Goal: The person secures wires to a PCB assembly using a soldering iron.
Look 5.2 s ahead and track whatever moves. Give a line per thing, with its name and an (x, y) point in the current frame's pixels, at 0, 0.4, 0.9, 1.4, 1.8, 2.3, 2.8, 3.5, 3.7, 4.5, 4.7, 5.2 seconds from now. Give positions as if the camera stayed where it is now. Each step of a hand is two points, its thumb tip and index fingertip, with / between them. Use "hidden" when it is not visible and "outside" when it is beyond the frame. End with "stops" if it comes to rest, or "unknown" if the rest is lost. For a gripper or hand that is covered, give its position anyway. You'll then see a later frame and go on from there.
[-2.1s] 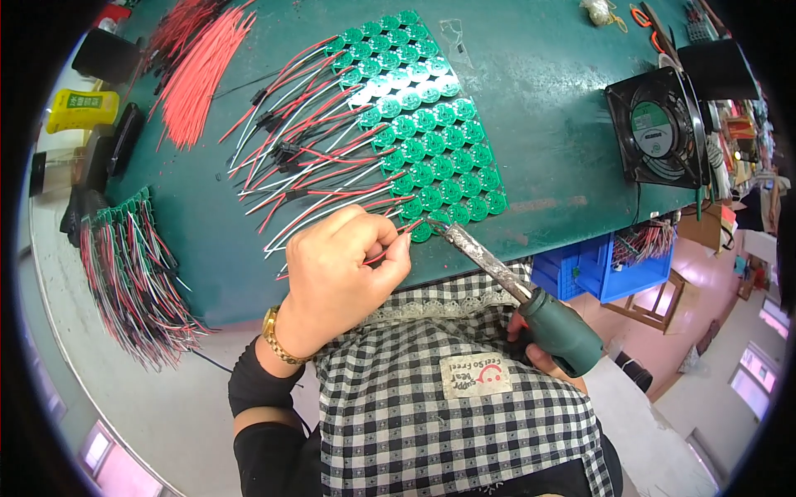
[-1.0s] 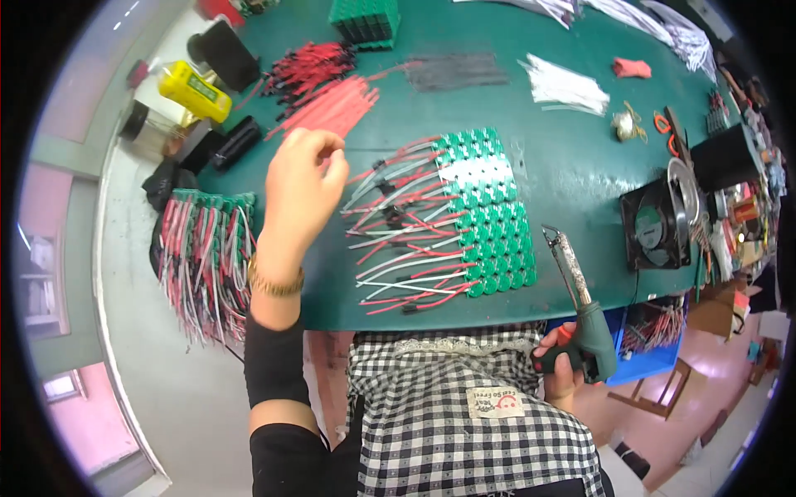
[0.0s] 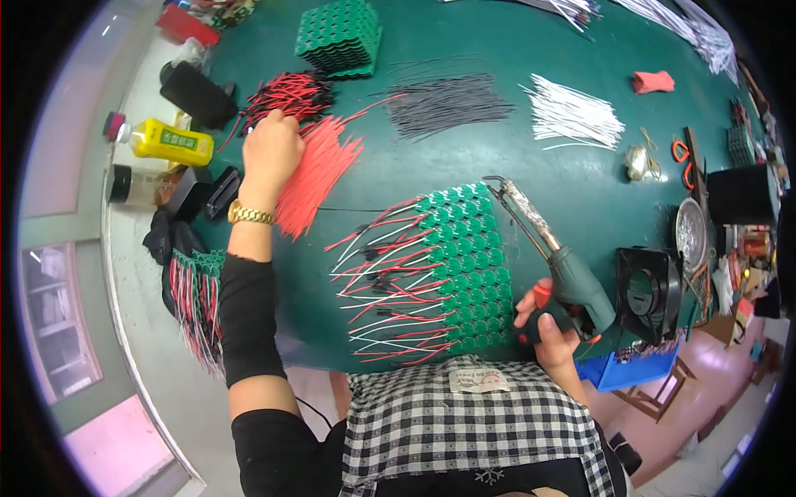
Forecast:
green soldering gun: (562, 263) (565, 275) (560, 278) (553, 288) (560, 286) (558, 276) (527, 282) (523, 284) (534, 290) (550, 275) (533, 287) (531, 288)
small bunch of red wires: hidden hidden (296, 157) (268, 156) (323, 173) (400, 200) (405, 203) (407, 204) (409, 202) (390, 195) (401, 219) (409, 220)
left hand: (294, 135)/(291, 135) (276, 131)/(272, 130) (309, 155)/(306, 156) (310, 134)/(309, 131) (353, 179)/(349, 177) (414, 199)/(412, 192) (420, 207)/(417, 200) (420, 207)/(417, 202) (420, 204)/(417, 199) (398, 191)/(403, 182) (409, 219)/(408, 215) (422, 220)/(416, 218)
right hand: (540, 318)/(543, 278) (537, 328)/(540, 286) (537, 333)/(536, 292) (531, 342)/(530, 301) (532, 341)/(534, 302) (537, 331)/(534, 290) (505, 331)/(499, 321) (503, 343)/(500, 322) (508, 339)/(506, 321) (532, 338)/(527, 295) (519, 343)/(511, 301) (511, 350)/(511, 306)

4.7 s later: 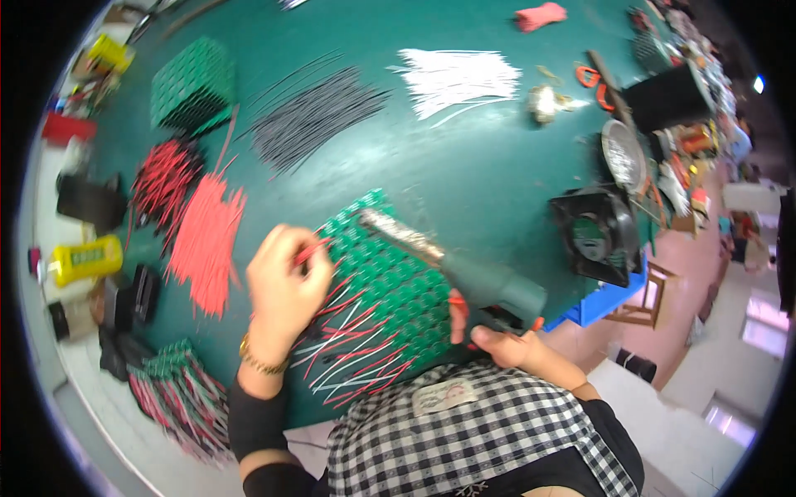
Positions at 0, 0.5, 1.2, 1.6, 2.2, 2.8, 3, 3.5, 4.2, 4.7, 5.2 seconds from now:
green soldering gun: (463, 273) (462, 274) (451, 280) (448, 280) (474, 275) (449, 267) (447, 265) (475, 260) (499, 260) (464, 269) (449, 286)
left hand: (313, 251)/(310, 248) (327, 246)/(320, 247) (328, 246)/(322, 245) (328, 244)/(321, 247) (325, 247)/(320, 247) (312, 241)/(307, 243) (311, 242)/(305, 245) (301, 231)/(293, 227) (308, 243)/(306, 241) (331, 250)/(327, 250) unknown
right hand: (468, 335)/(446, 294) (464, 344)/(448, 298) (456, 343)/(450, 342) (454, 347)/(450, 316) (474, 344)/(456, 298) (454, 322)/(447, 313) (446, 323)/(437, 311) (473, 317)/(458, 305) (490, 319)/(479, 292) (465, 333)/(454, 295) (462, 347)/(449, 318)

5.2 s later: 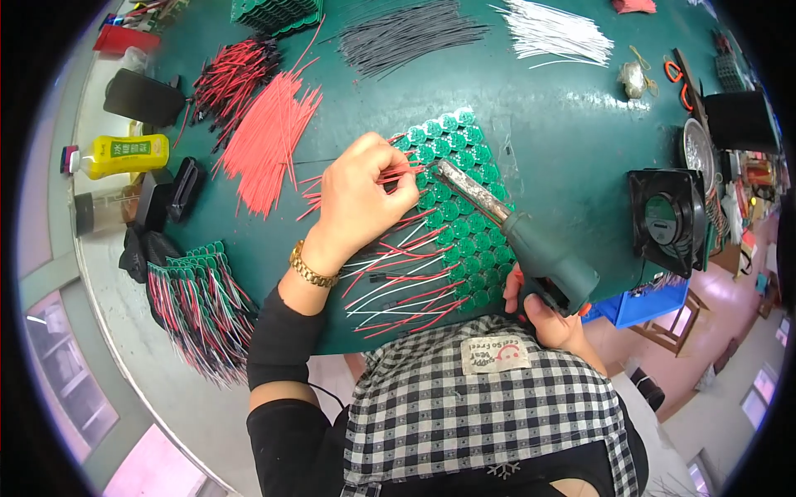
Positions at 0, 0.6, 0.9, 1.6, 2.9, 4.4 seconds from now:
green soldering gun: (522, 234) (573, 231) (623, 258) (734, 354) (728, 233) hidden
small bunch of red wires: (386, 175) (386, 178) (387, 172) (358, 141) (366, 141) hidden
yellow drink bottle: (126, 154) (126, 154) (126, 154) (126, 154) (126, 154) (105, 162)
right hand: (524, 302)/(512, 270) (561, 302)/(545, 251) (588, 316)/(575, 258) (708, 320)/(713, 296) (712, 203)/(708, 209) (566, 277)/(571, 270)

